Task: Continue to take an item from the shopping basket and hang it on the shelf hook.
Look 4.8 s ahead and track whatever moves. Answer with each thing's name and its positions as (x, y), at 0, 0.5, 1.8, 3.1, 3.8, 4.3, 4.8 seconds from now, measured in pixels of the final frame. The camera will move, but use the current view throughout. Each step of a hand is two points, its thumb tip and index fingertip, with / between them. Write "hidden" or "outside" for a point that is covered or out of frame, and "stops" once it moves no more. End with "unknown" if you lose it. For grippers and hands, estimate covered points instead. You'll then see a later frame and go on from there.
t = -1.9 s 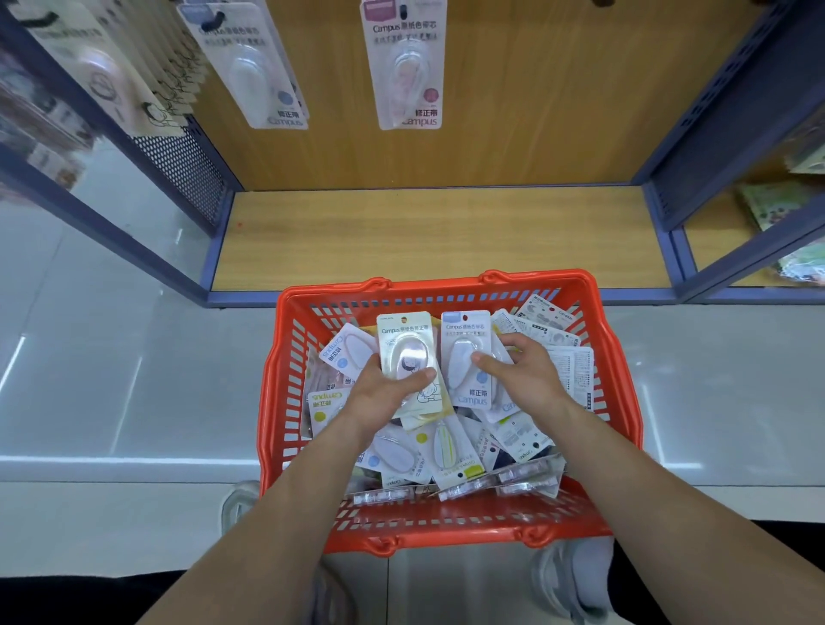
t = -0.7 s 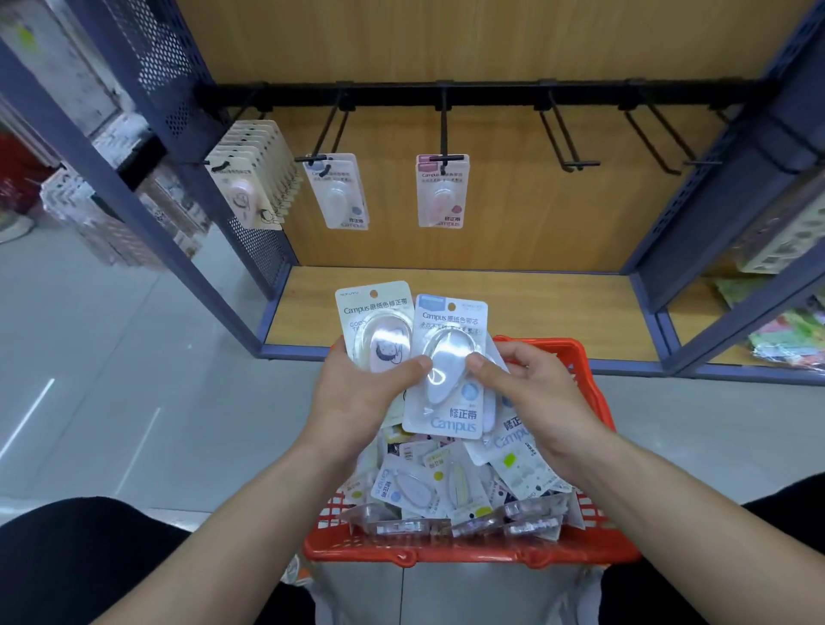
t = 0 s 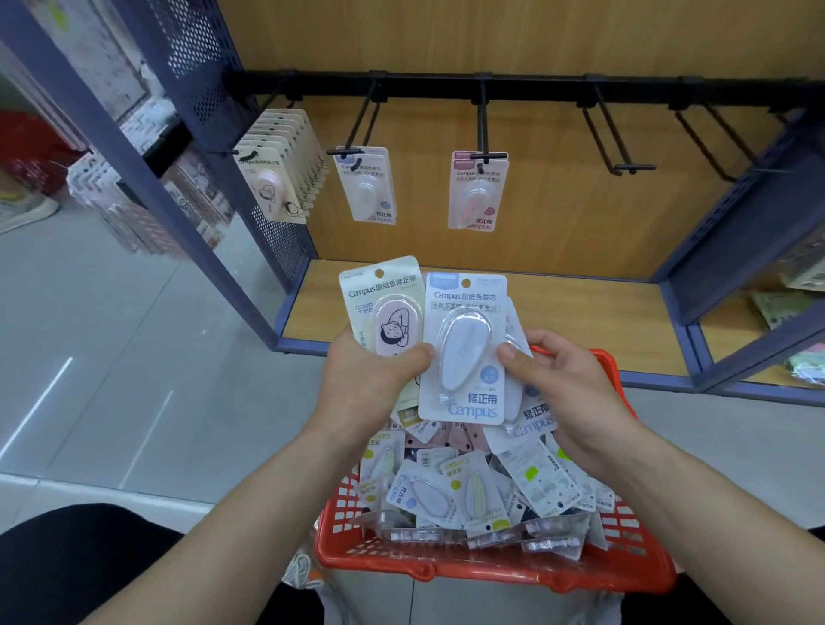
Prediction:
cream cartoon correction tape pack: (385, 322) (287, 293) (254, 296) (272, 312) (343, 310) (419, 310) (445, 268)
blue Campus correction tape pack: (464, 348) (381, 307) (350, 312) (361, 216) (362, 198) stops
blue Campus correction tape pack: (514, 361) (472, 320) (359, 156) stops
pink and yellow correction tape pack: hidden hidden hidden (334, 328) (401, 323) (452, 345) (391, 307)
left hand: (428, 349)/(419, 328) (343, 316)/(331, 292) (311, 322)/(296, 290) (329, 333)/(309, 308) (394, 332)/(383, 297) (450, 323)/(428, 299) (413, 321)/(384, 275)
right hand: (500, 352)/(496, 341) (479, 331)/(481, 311) (381, 241)/(371, 254) (363, 206)/(368, 203) (412, 329)/(398, 303) (448, 342)/(472, 343) (465, 303)/(476, 312)

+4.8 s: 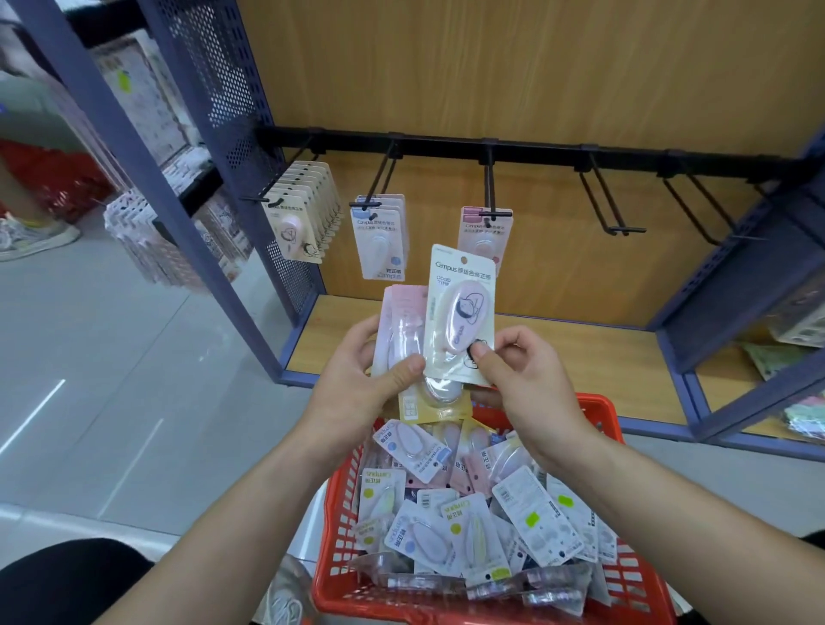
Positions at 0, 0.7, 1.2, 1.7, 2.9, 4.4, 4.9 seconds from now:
cream cartoon correction tape pack: (459, 314) (405, 335) (326, 266) (296, 245) (282, 235) stops
pink and yellow correction tape pack: hidden hidden (249, 261) (219, 251) (540, 305) (654, 228) (654, 228)
pink and yellow correction tape pack: (406, 348) (360, 350) (245, 303) (226, 292) (460, 308) (563, 283) (577, 270)
left hand: (427, 362)/(399, 317) (388, 355)/(358, 315) (247, 309)/(226, 282) (221, 292)/(197, 265) (485, 319)/(473, 293) (588, 281)/(583, 269) (604, 267)/(594, 256)
right hand: (474, 346)/(484, 355) (403, 337)/(422, 311) (322, 270)/(325, 258) (288, 254)/(293, 244) (554, 321)/(551, 315) (639, 285)/(640, 292) (637, 311)/(634, 318)

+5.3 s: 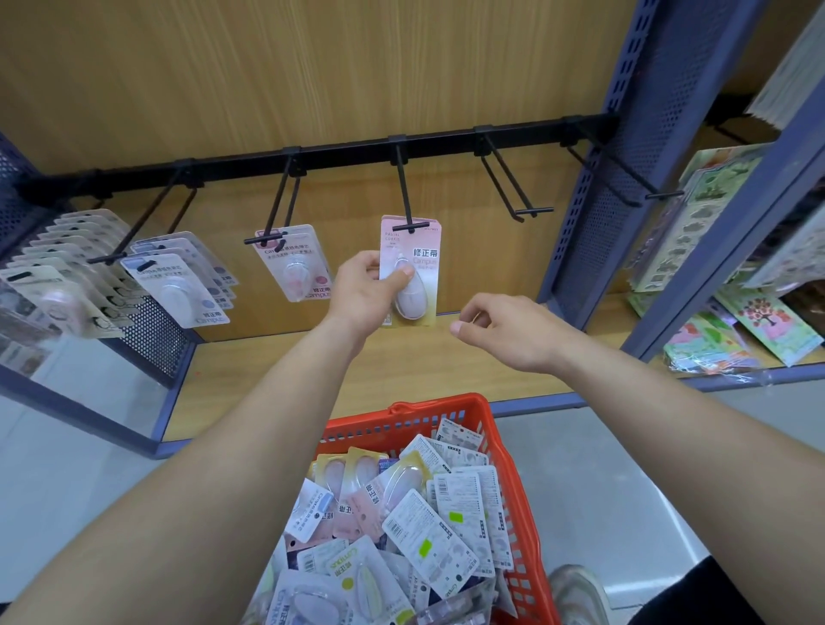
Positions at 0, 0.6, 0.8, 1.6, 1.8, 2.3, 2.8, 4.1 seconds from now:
pink and yellow correction tape pack: (410, 271) (419, 252) stops
pink and yellow correction tape pack: (331, 479) (331, 479) (331, 479) (331, 479) (331, 479) (328, 477) (322, 470) (344, 519)
pink and yellow correction tape pack: (393, 491) (393, 491) (393, 491) (393, 491) (380, 489) (371, 494) (348, 489) (375, 548)
pink and yellow correction tape pack: (362, 474) (362, 474) (362, 474) (362, 474) (362, 474) (353, 467) (346, 461) hidden
left hand: (409, 264)/(400, 259) (346, 463)/(331, 436) (346, 516)/(331, 479) (333, 490)/(307, 457) (348, 487)/(318, 458) (343, 496)/(335, 467) (324, 485)/(325, 452) (362, 564)/(347, 518)
right hand: (449, 320)/(460, 323) (443, 410)/(453, 389) (440, 483)/(444, 455) (381, 505)/(406, 455) (377, 505)/(386, 459) (364, 519)/(375, 451) (339, 517)/(357, 444) (371, 569)/(367, 485)

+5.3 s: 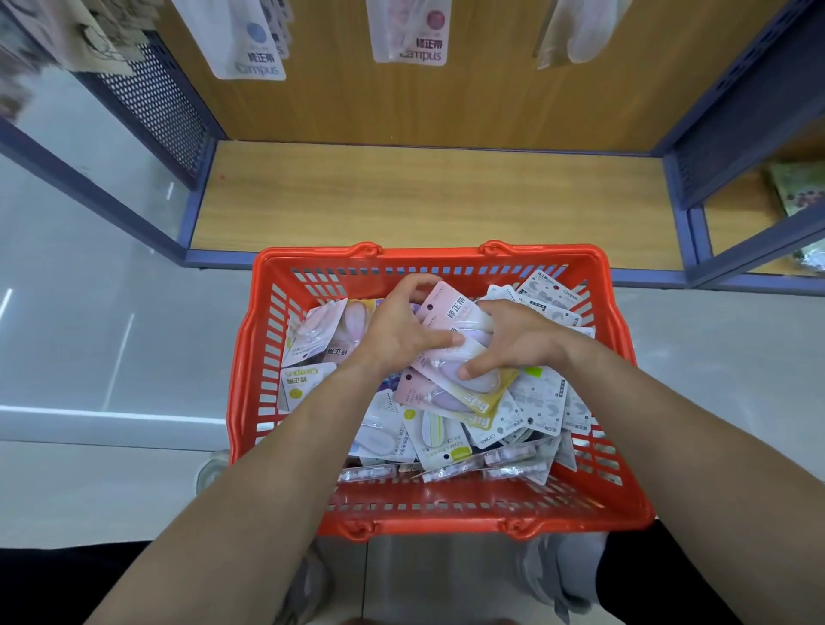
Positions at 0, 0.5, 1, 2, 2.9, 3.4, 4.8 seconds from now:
pink and yellow correction tape pack: (432, 390) (443, 376) (430, 321) (530, 248) (643, 12) outside outside
pink and yellow correction tape pack: (462, 338) (474, 343) (486, 299) (660, 250) outside outside (640, 8)
pink and yellow correction tape pack: hidden (488, 293) (515, 242) (731, 154) outside outside (757, 126)
purple correction tape pack: hidden hidden hidden hidden (754, 45) (739, 49) (684, 135)
left hand: (461, 342)/(441, 285) (449, 401)/(419, 361) (416, 330)/(410, 306) (556, 249)/(535, 163) (649, 16)/outside outside (606, 48)/(596, 24)
right hand: (457, 377)/(455, 331) (471, 357)/(480, 318) (484, 313)/(486, 274) (627, 258)/(616, 192) (787, 107)/(808, 69) (774, 97)/(808, 59) (769, 99)/(752, 89)

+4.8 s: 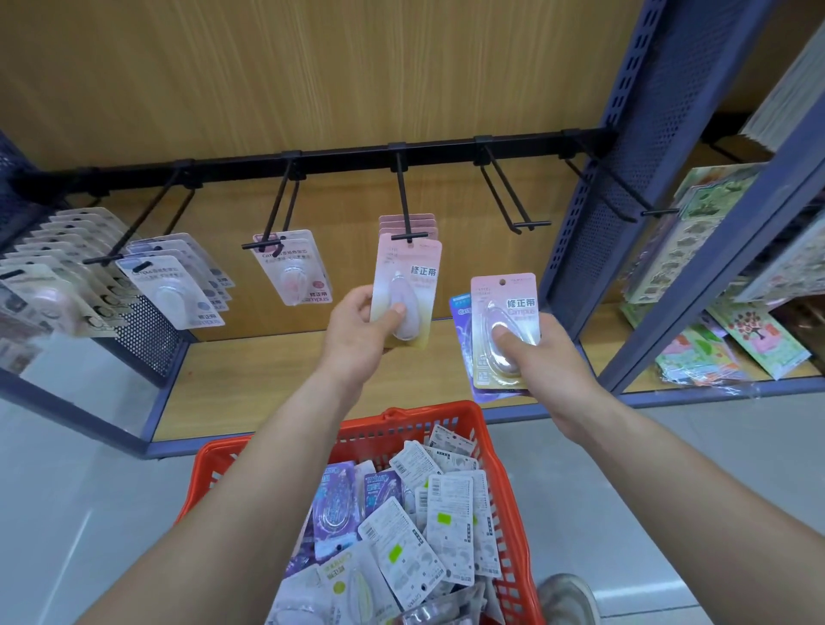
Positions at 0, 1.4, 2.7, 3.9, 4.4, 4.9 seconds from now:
pink and yellow correction tape pack: (405, 291) (413, 249) hidden hidden hidden hidden
pink and yellow correction tape pack: (505, 331) (430, 324) (404, 280) (412, 268) stops
purple correction tape pack: (464, 341) (490, 344) (485, 345) (497, 312) (521, 273) (512, 268)
left hand: (400, 305)/(395, 291) (426, 345)/(413, 336) (397, 293)/(387, 283) (371, 374)/(368, 344) (393, 345)/(390, 321) (398, 352)/(395, 325)
right hand: (496, 322)/(495, 312) (484, 333)/(492, 327) (489, 332)/(498, 326) (503, 304)/(505, 303) (532, 266)/(530, 265) (525, 267)/(523, 270)

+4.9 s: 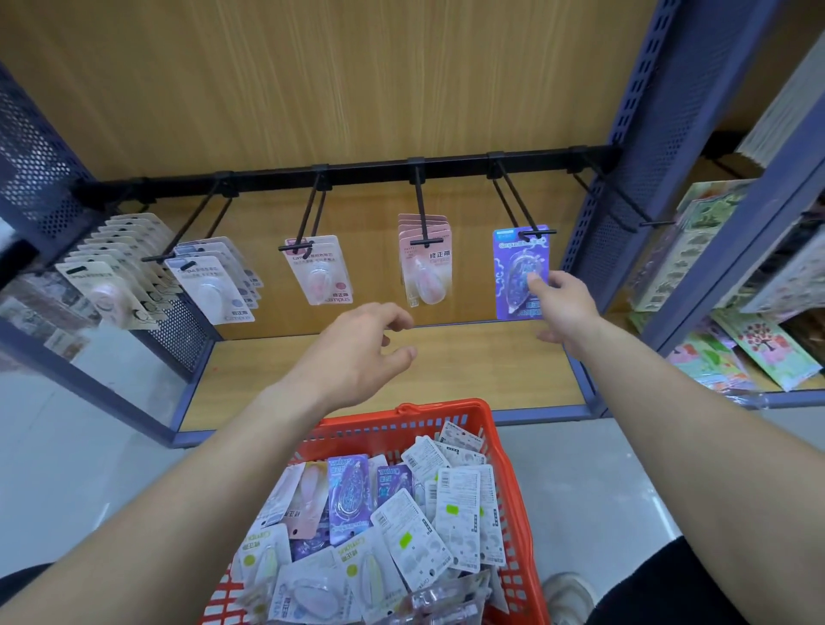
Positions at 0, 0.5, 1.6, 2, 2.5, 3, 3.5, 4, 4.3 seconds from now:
purple correction tape pack: (348, 491) (348, 491) (352, 489) (337, 460) (341, 483) (357, 506) (439, 461) (430, 465) (406, 480)
purple correction tape pack: (393, 482) (393, 482) (386, 488) (359, 469) (359, 487) (368, 510) (454, 470) (444, 471) (421, 485)
white and green correction tape pack: (369, 573) (369, 573) (369, 573) (369, 573) (369, 573) (369, 573) (377, 575) (369, 538) (361, 506)
left hand: (415, 344)/(413, 321) (359, 453)/(357, 430) (350, 497)/(331, 465) (336, 462)/(337, 463) (361, 500)/(353, 461) (367, 500)/(348, 451) (382, 572)/(372, 515) (377, 528)/(365, 502) (361, 485)/(355, 468)
right hand: (533, 272)/(531, 275) (470, 404)/(485, 397) (392, 479)/(383, 476) (368, 444)/(361, 438) (361, 473)/(357, 432) (360, 526)/(366, 505) (441, 485)/(458, 466) (433, 480)/(447, 466) (411, 494)/(426, 475)

